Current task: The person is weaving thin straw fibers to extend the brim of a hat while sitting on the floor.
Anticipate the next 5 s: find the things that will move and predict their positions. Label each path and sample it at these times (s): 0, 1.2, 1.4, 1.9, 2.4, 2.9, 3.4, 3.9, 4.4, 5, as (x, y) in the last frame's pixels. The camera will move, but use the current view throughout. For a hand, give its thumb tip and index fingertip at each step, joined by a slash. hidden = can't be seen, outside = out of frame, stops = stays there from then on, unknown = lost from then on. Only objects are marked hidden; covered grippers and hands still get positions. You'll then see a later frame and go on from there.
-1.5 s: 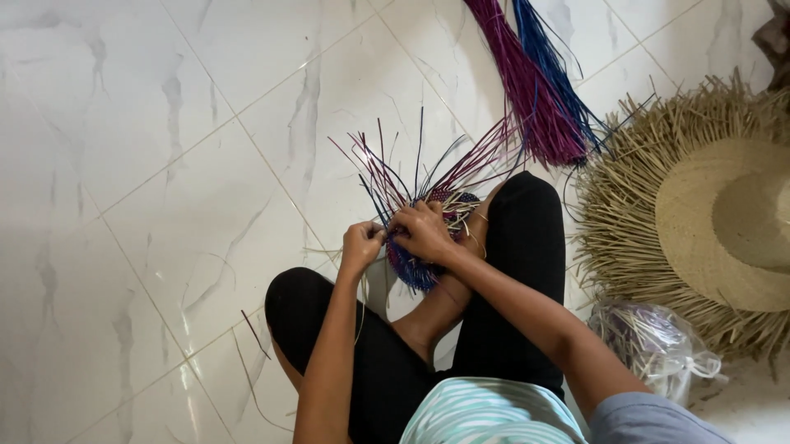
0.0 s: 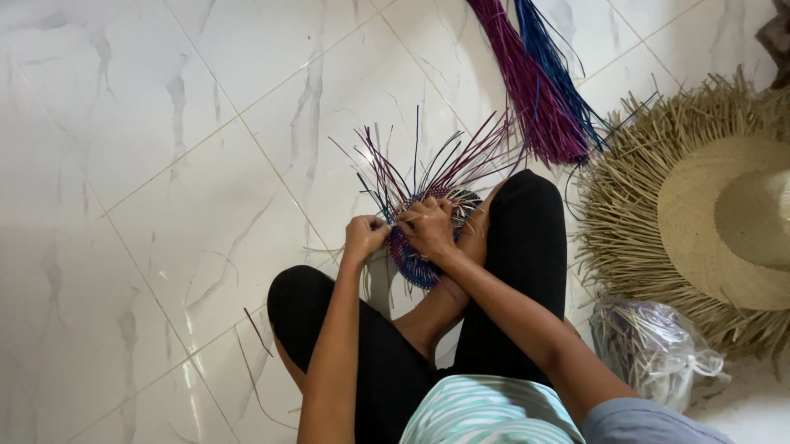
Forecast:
right hand: (400, 222)/(404, 220) (392, 219)/(403, 223) (392, 222)/(402, 224) (412, 207)/(416, 193) (385, 227)/(398, 211) (387, 228)/(400, 220) (400, 252)/(394, 227) (389, 222)/(399, 220) (391, 221)/(400, 215) (390, 220)/(398, 211)

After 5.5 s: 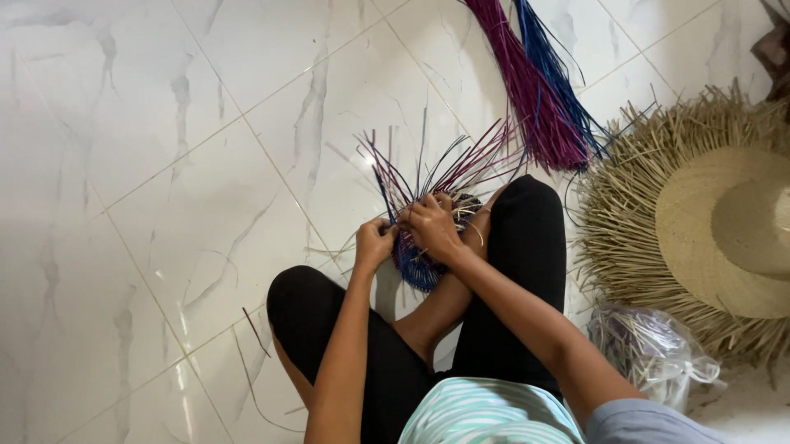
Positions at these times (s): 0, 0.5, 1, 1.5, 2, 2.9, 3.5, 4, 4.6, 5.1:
left hand: (396, 230)/(393, 229) (394, 232)/(397, 226) (398, 228)/(394, 231) (402, 230)/(393, 228) (382, 224)/(387, 229) (382, 232)/(385, 230) (384, 230)/(386, 230) (383, 230)/(386, 229) (383, 224)/(381, 225) (383, 219)/(383, 224)
right hand: (400, 223)/(406, 223) (398, 227)/(405, 218) (407, 260)/(414, 254) (401, 227)/(399, 225) (362, 251)/(363, 253) (386, 223)/(389, 218) (397, 241)/(398, 226) (389, 229)/(395, 227) (397, 230)/(400, 228) (397, 221)/(404, 221)

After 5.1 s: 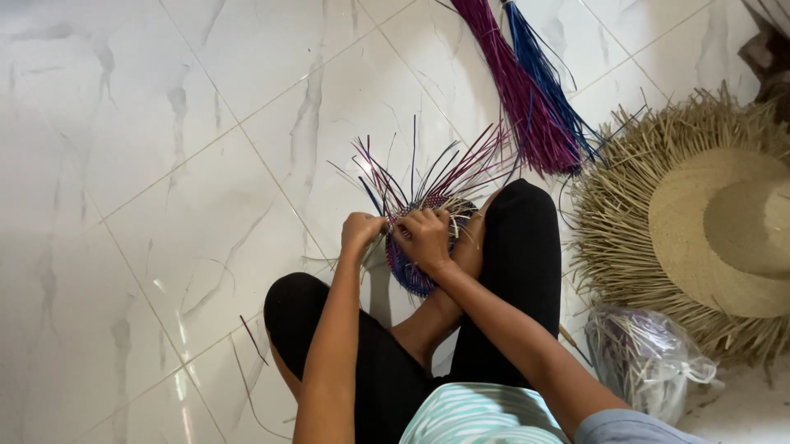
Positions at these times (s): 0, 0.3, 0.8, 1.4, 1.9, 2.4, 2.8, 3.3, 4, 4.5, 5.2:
right hand: (394, 228)/(401, 227) (395, 223)/(407, 223) (396, 212)/(400, 207) (390, 226)/(400, 226) (416, 207)/(411, 191) (391, 238)/(401, 223) (388, 228)/(402, 220) (392, 236)/(396, 234) (388, 228)/(399, 222) (400, 238)/(401, 235) (399, 232)/(403, 237)

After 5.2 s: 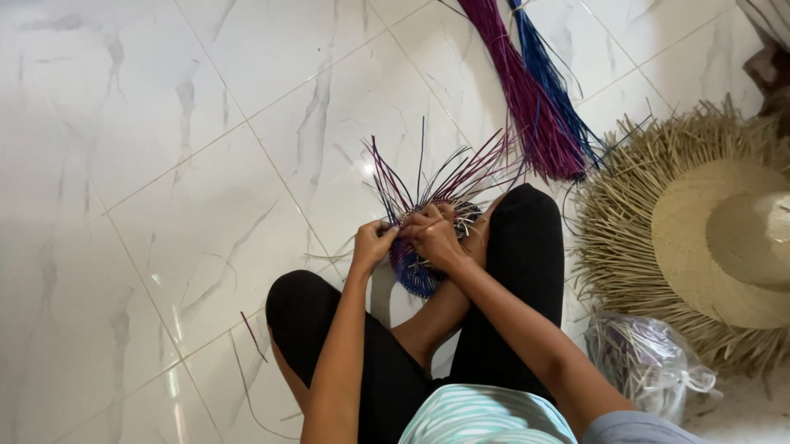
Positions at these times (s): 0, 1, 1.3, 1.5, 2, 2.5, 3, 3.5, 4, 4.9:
partly woven purple and blue straw hat: (432, 247) (436, 246) (437, 248) (435, 244) (433, 241) (445, 231) (450, 221) (453, 211) stops
left hand: (395, 230)/(393, 231) (401, 234)/(401, 230) (401, 234)/(400, 231) (400, 232)/(397, 230) (406, 226)/(402, 225) (412, 217)/(407, 216) (418, 222)/(414, 219) (422, 217)/(421, 217) (421, 228)/(420, 225) (418, 221)/(418, 222)
right hand: (404, 232)/(408, 237) (400, 229)/(406, 222) (406, 225)/(414, 220) (410, 261)/(415, 259) (407, 211)/(416, 210) (416, 204)/(422, 203) (416, 208)/(422, 201) (464, 189)/(472, 186) (416, 208)/(429, 206) (440, 218)/(448, 213)

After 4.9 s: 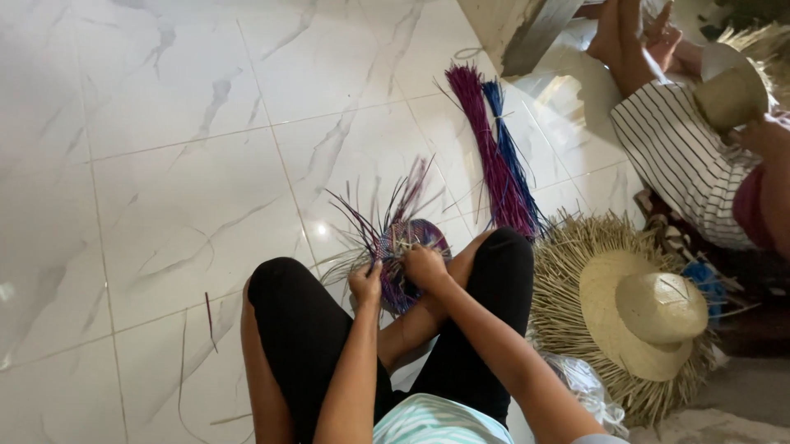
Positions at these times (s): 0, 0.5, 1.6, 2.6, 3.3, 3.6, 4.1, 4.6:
left hand: (379, 262)/(376, 264) (380, 266)/(371, 265) (370, 273)/(368, 276) (361, 274)/(363, 270) stops
right hand: (404, 261)/(410, 259) (384, 254)/(387, 251) (346, 291)/(346, 296) (361, 265)/(362, 259) (370, 272)/(371, 245) (371, 280)/(363, 264) (364, 260)/(365, 258) (363, 255)/(367, 251)

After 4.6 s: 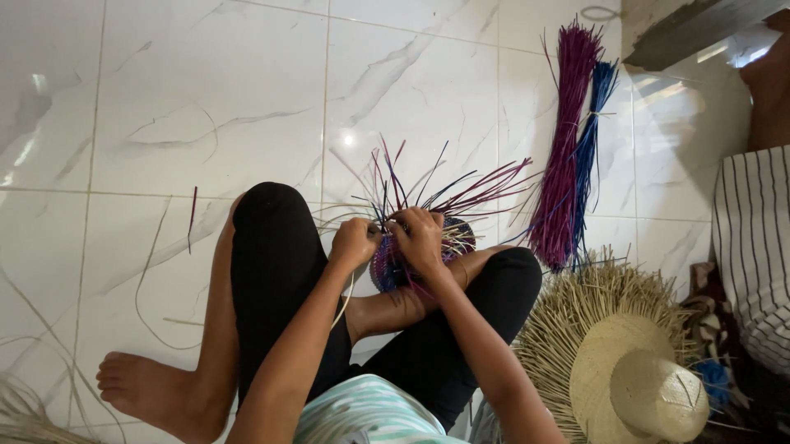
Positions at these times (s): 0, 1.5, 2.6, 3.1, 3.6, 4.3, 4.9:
right hand: (387, 224)/(393, 222) (449, 223)/(460, 224) (391, 235)/(396, 232) (436, 215)/(441, 214) (412, 194)/(416, 186) (389, 238)/(390, 229) (392, 244)/(394, 241)

